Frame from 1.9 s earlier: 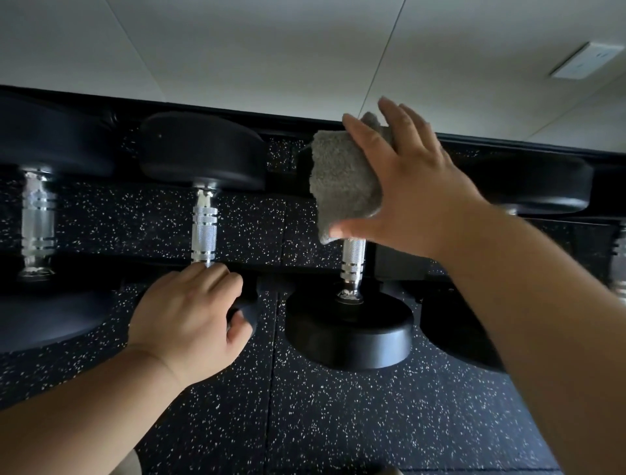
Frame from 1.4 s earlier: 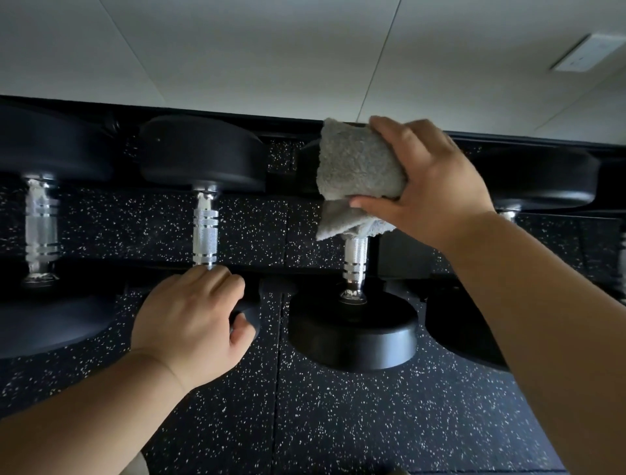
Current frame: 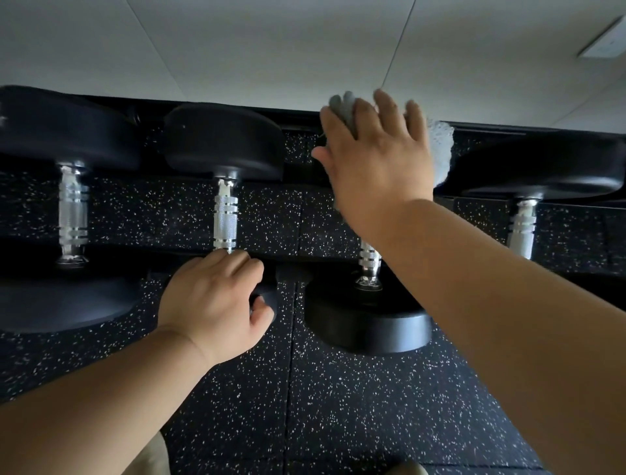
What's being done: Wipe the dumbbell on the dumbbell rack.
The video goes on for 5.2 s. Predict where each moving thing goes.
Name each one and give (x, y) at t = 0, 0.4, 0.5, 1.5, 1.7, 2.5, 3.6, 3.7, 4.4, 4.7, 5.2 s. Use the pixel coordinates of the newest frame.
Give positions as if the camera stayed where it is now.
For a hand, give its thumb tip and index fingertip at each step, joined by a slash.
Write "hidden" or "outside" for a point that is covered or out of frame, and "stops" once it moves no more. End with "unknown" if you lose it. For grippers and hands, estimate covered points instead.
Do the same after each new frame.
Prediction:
gray cleaning cloth: (391, 142) (305, 267) (287, 302) (181, 302) (209, 304) (188, 310) (166, 302) (192, 310) (233, 320) (213, 317) (229, 291)
left hand: (255, 301)/(244, 293) (263, 295)/(248, 289) (263, 293)/(253, 288) (80, 252)/(76, 259) (79, 254)/(75, 262) (74, 250)/(75, 256) (76, 245)/(77, 246) (76, 246)/(77, 247) (78, 247)/(77, 250) stops
right hand: (325, 144)/(339, 109) (316, 262)/(317, 231) (304, 275)/(303, 241) (156, 325)/(186, 276) (175, 326)/(236, 272) (165, 328)/(197, 274) (139, 327)/(170, 280) (166, 337)/(210, 281) (243, 298)/(265, 271) (206, 332)/(249, 283) (206, 213)/(245, 187)

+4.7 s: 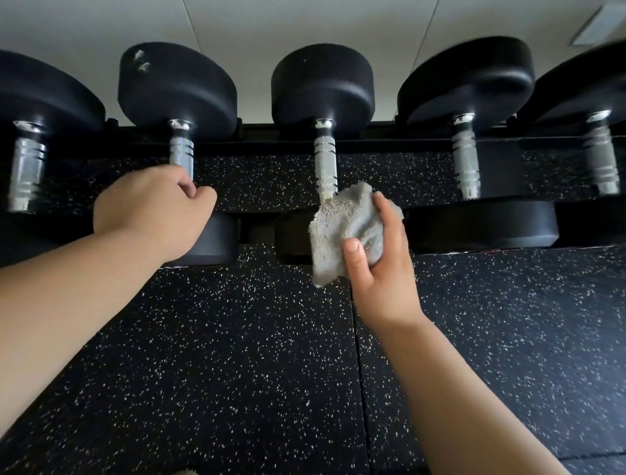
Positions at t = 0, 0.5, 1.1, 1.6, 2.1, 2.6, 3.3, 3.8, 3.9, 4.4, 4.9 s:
gray cleaning cloth: (346, 230) (342, 222) (330, 187) (313, 166) (321, 156) (329, 177) (327, 202) (277, 60) (259, 94) (305, 80) (328, 79)
right hand: (351, 235)/(376, 196) (336, 126)/(354, 118) (323, 129)/(325, 131) (303, 127)/(324, 150) (302, 123)/(335, 146) (314, 168)/(337, 181) (341, 207)/(333, 203) (265, 76)/(287, 24) (266, 107)/(266, 77) (292, 68)/(306, 35) (321, 42)/(340, 60)

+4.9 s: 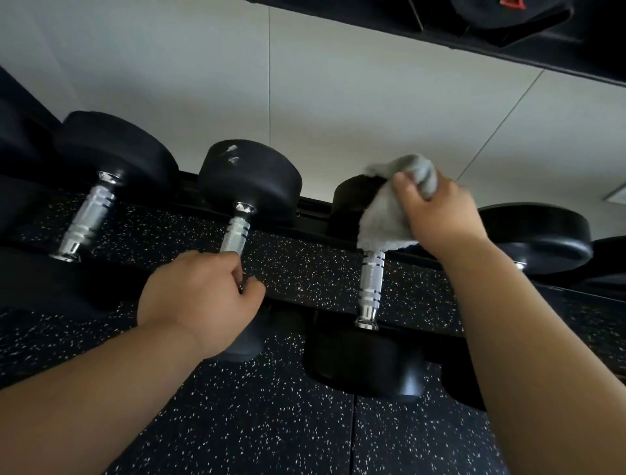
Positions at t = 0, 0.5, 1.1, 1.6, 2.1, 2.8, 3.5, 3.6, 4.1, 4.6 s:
gray cleaning cloth: (393, 204) (414, 209) (394, 201) (358, 192) (313, 262) (166, 300) (160, 302) (170, 311) (124, 306) (143, 310)
left hand: (254, 278)/(237, 289) (251, 275)/(237, 290) (250, 275)/(237, 290) (247, 274)/(235, 287) (245, 267)/(235, 276) (112, 258)/(103, 249) (109, 256)/(112, 243) (110, 255)/(111, 243) (111, 254)/(111, 243) (111, 249)/(107, 246)
right hand: (396, 175)/(408, 189) (441, 185)/(424, 209) (412, 181)/(405, 185) (353, 203)/(358, 176) (327, 278)/(345, 205) (138, 300)/(170, 269) (138, 305)/(168, 272) (149, 319)/(197, 274) (92, 323)/(130, 289) (105, 347)/(163, 275)

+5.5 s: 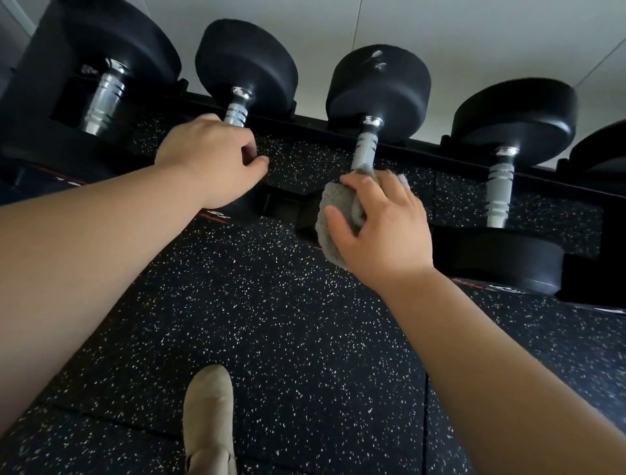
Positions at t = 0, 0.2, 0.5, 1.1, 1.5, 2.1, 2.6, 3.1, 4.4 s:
gray cleaning cloth: (342, 215) (385, 229) (385, 202) (369, 176) (362, 162) (360, 165) (406, 146) (390, 49) (382, 52)
left hand: (268, 156)/(253, 155) (268, 158)/(252, 159) (269, 157)/(253, 159) (264, 158)/(254, 161) (264, 159)/(255, 160) (263, 159)/(256, 158) (263, 159)/(256, 158) (260, 163)/(256, 159) (260, 166)/(255, 162)
right hand: (333, 206)/(350, 177) (401, 206)/(388, 201) (423, 151)/(392, 181) (366, 133)/(370, 149) (342, 187)/(356, 187) (344, 184)/(359, 194) (416, 138)/(410, 161) (400, 32)/(397, 34) (373, 43)/(388, 53)

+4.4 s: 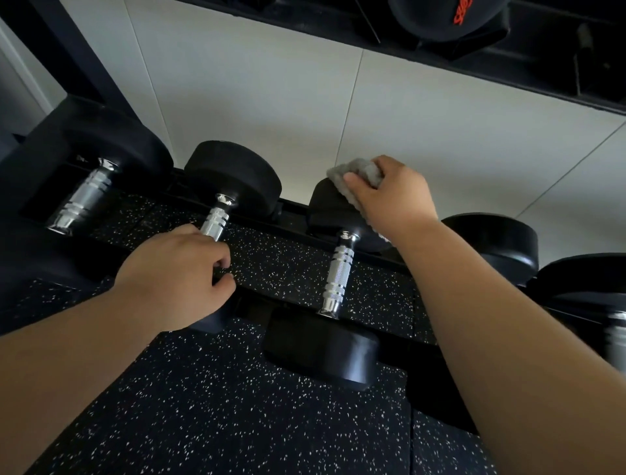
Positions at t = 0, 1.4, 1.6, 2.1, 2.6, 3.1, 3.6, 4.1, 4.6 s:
gray cleaning cloth: (358, 181) (387, 240) (384, 223) (346, 205) (325, 213) (329, 228) (361, 207) (249, 273) (212, 317)
left hand: (231, 276)/(228, 270) (230, 278)/(224, 275) (229, 276)/(223, 275) (234, 276)/(228, 270) (231, 274)/(225, 267) (231, 271)/(227, 265) (231, 272)/(223, 268) (213, 239)/(217, 243) (138, 220)/(148, 228)
right hand: (350, 174)/(364, 182) (409, 220)/(389, 223) (412, 188)/(387, 186) (344, 200)/(359, 166) (320, 191)/(325, 191) (295, 211)/(310, 185) (363, 201)/(387, 182) (260, 244)/(264, 251) (219, 305)/(238, 287)

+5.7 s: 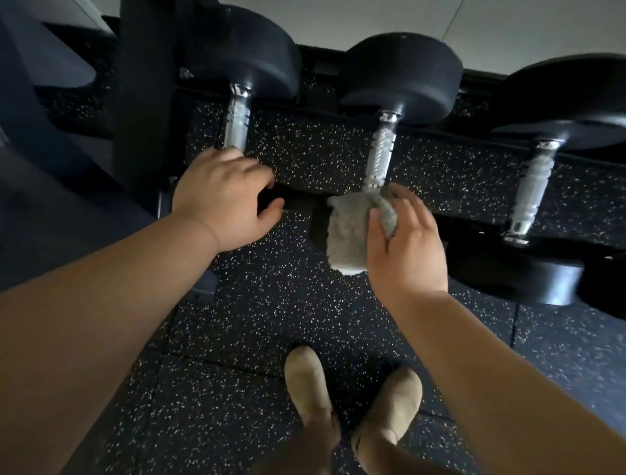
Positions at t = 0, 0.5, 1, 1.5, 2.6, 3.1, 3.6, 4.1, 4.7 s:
gray cleaning cloth: (356, 229) (375, 228) (353, 240) (334, 244) (357, 241) (328, 229) (351, 231) (321, 230) (374, 181)
left hand: (279, 199)/(262, 191) (274, 192)/(262, 188) (280, 198)/(277, 182) (282, 195)/(275, 184) (280, 192)/(271, 183) (280, 195)/(277, 182) (277, 196)/(272, 182) (276, 198)/(269, 183) (281, 203)/(274, 182)
right hand: (373, 213)/(378, 202) (332, 219)/(328, 200) (352, 231)/(354, 203) (326, 230)/(355, 230) (364, 240)/(365, 207) (323, 240)/(332, 208) (354, 268)/(386, 209) (320, 254)/(326, 210) (361, 151)/(373, 164)

